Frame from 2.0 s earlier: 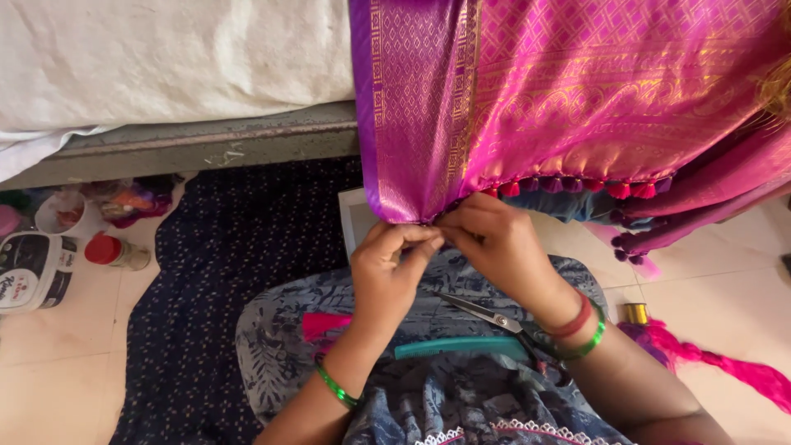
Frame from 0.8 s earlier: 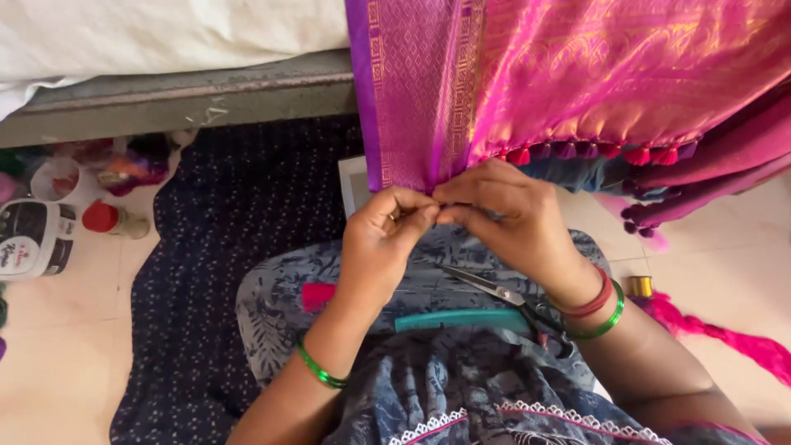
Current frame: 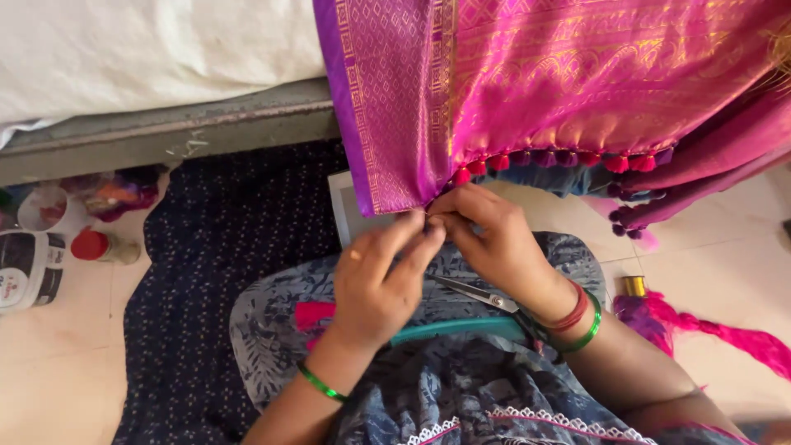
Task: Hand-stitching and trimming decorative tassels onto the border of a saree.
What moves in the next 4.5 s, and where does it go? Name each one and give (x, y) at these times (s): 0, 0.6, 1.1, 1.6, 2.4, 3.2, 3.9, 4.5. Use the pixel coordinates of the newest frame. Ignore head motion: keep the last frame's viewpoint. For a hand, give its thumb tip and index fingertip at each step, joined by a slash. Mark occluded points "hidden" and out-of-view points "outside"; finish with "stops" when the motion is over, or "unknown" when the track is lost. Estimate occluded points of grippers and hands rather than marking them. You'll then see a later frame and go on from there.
left hand: (423, 244)/(439, 228) (404, 215)/(398, 209) (384, 207)/(380, 208) (379, 203)/(383, 205) (392, 211)/(393, 216) (392, 212)/(395, 214) (396, 211)/(393, 217) (391, 209)/(385, 221)
right hand: (441, 219)/(436, 211) (443, 217)/(434, 210) (467, 199)/(463, 190) (452, 204)/(451, 212) (455, 218)/(449, 206) (433, 235)/(445, 209) (450, 221)/(449, 210) (448, 226)/(446, 217)

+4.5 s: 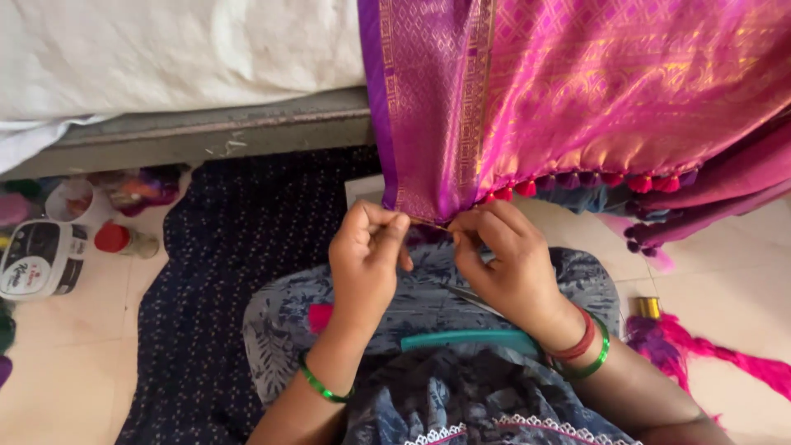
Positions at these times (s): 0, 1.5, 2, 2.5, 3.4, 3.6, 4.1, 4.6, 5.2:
pink and gold saree with purple border: (546, 93) (549, 93) (538, 96) (545, 96) (561, 82) (553, 86) (546, 58) (559, 110) (538, 142)
black-handled scissors: (487, 307) (487, 307) (487, 307) (487, 307) (487, 307) (487, 307) (487, 307) (487, 306) (595, 359)
purple thread bundle with needle: (424, 236) (424, 236) (424, 236) (424, 236) (424, 236) (424, 236) (424, 236) (424, 236) (443, 243)
left hand: (403, 217)/(397, 228) (446, 239)/(437, 232) (446, 237)/(443, 234) (432, 228)/(427, 228) (421, 226)/(417, 230) (408, 215)/(404, 221) (419, 245)/(417, 248) (437, 250)/(434, 248) (421, 221)/(419, 226)
right hand: (461, 235)/(459, 226) (459, 238)/(459, 229) (469, 223)/(460, 217) (450, 244)/(435, 220) (479, 227)/(481, 225) (467, 231)/(467, 236) (454, 236)/(454, 232) (498, 318)/(495, 309) (619, 410)/(619, 396)

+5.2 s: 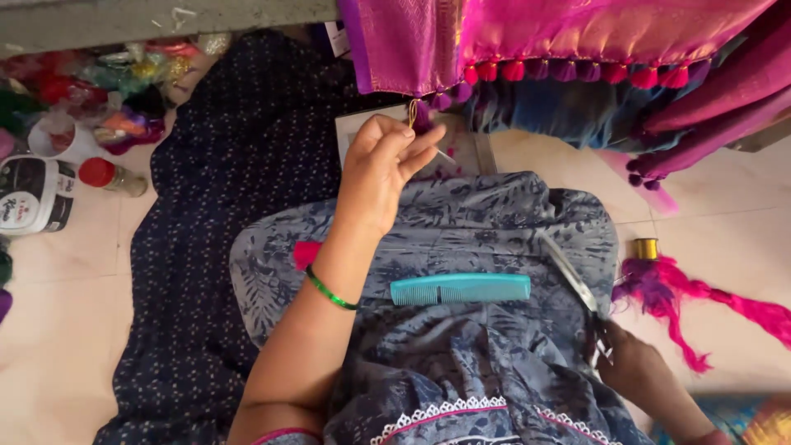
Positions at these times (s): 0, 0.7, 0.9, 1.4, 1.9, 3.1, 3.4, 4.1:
pink and gold saree with purple border: (531, 35) (547, 46) (561, 38) outside outside outside outside outside
black-handled scissors: (586, 297) (574, 265) (570, 250) (495, 199) (552, 193) (465, 124) (503, 162) (508, 252)
purple thread bundle with needle: (423, 120) hidden hidden hidden hidden hidden hidden (402, 158)
left hand: (405, 130)/(404, 136) (398, 134)/(392, 143) (396, 134)/(388, 138) (383, 138)/(373, 142) (409, 81)/(412, 63) (395, 113)/(406, 113) (373, 129)/(385, 130) (389, 142)/(404, 139)
right hand: (607, 343)/(607, 331) (593, 308)/(581, 308) (575, 323)/(574, 297) (539, 260)/(540, 253) (583, 257)/(603, 222) (497, 186)/(533, 147) (531, 211)/(564, 182) (436, 210)/(428, 184)

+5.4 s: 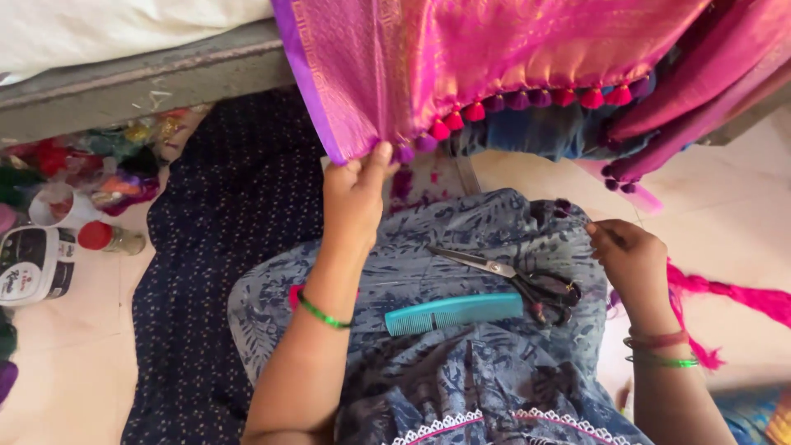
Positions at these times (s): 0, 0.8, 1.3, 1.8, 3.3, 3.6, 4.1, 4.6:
pink and gold saree with purple border: (494, 52) (474, 84) stops
teal comb: (454, 313) (454, 313) (454, 313) (406, 298) (576, 323) (633, 312) (471, 336) (522, 324)
purple thread bundle with needle: (564, 208) (549, 223) (540, 233) (556, 230) stops
small pink tassel bundle with needle: (297, 297) (297, 297) (297, 308) (290, 289) (570, 312) (575, 309) (433, 262) (416, 246)
long pink silk thread skein: (742, 294) (742, 294) (742, 294) (742, 294) (742, 294) (742, 294) (742, 294) (764, 298)
left hand: (384, 144)/(391, 137) (238, 316)/(240, 302) (360, 299)/(362, 292) (267, 288)/(265, 285) (554, 312)/(556, 310) (558, 307)/(558, 305) (471, 278)/(470, 272) (360, 253)/(360, 253)
right hand: (591, 229)/(593, 228) (426, 171)/(416, 158) (523, 207)/(523, 189) (439, 314)/(439, 297) (598, 367)/(605, 361) (626, 342)/(628, 342) (509, 325)/(510, 293) (677, 261)/(688, 257)

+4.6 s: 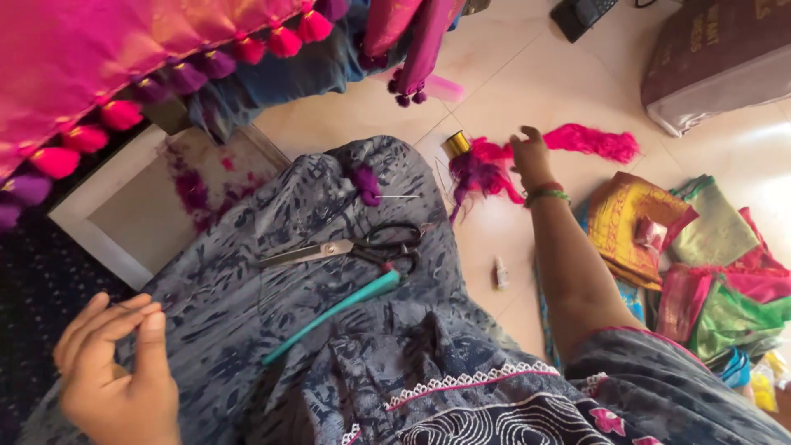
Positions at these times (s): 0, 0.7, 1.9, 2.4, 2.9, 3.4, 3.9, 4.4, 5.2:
small pink tassel bundle with needle: (235, 267) (208, 250) (292, 268) (635, 185) (636, 251) (631, 264) (569, 256) (591, 264) (629, 279)
long pink silk thread skein: (581, 140) (686, 60) (601, 158) stops
folded orange and gold saree: (634, 229) (634, 229) (634, 229) (634, 229) (634, 229) (634, 229) (638, 213) (624, 243) (624, 243)
small pink plastic packet: (650, 234) (650, 234) (650, 234) (650, 234) (650, 234) (650, 234) (674, 219) (647, 248) (647, 248)
left hand: (157, 320)/(155, 321) (182, 279)/(181, 283) (279, 295)/(278, 288) unknown
right hand: (511, 136)/(519, 128) outside (324, 220)/(319, 215) (645, 215)/(651, 212) (635, 280)/(637, 278) (660, 263)/(653, 260) (581, 259)/(577, 261) (714, 286)/(721, 278) (594, 287)/(596, 272)

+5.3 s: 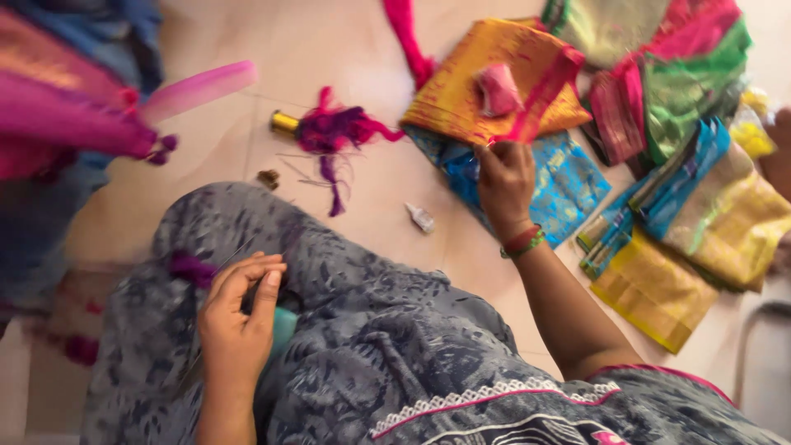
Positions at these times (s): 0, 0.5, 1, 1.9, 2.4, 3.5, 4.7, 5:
small pink tassel bundle with needle: (481, 164) (184, 439) outside outside outside outside outside outside
left hand: (272, 271)/(271, 267) (188, 388)/(185, 375) outside outside outside outside outside outside
right hand: (481, 156)/(478, 149) (104, 430)/(94, 430) outside outside outside outside outside outside

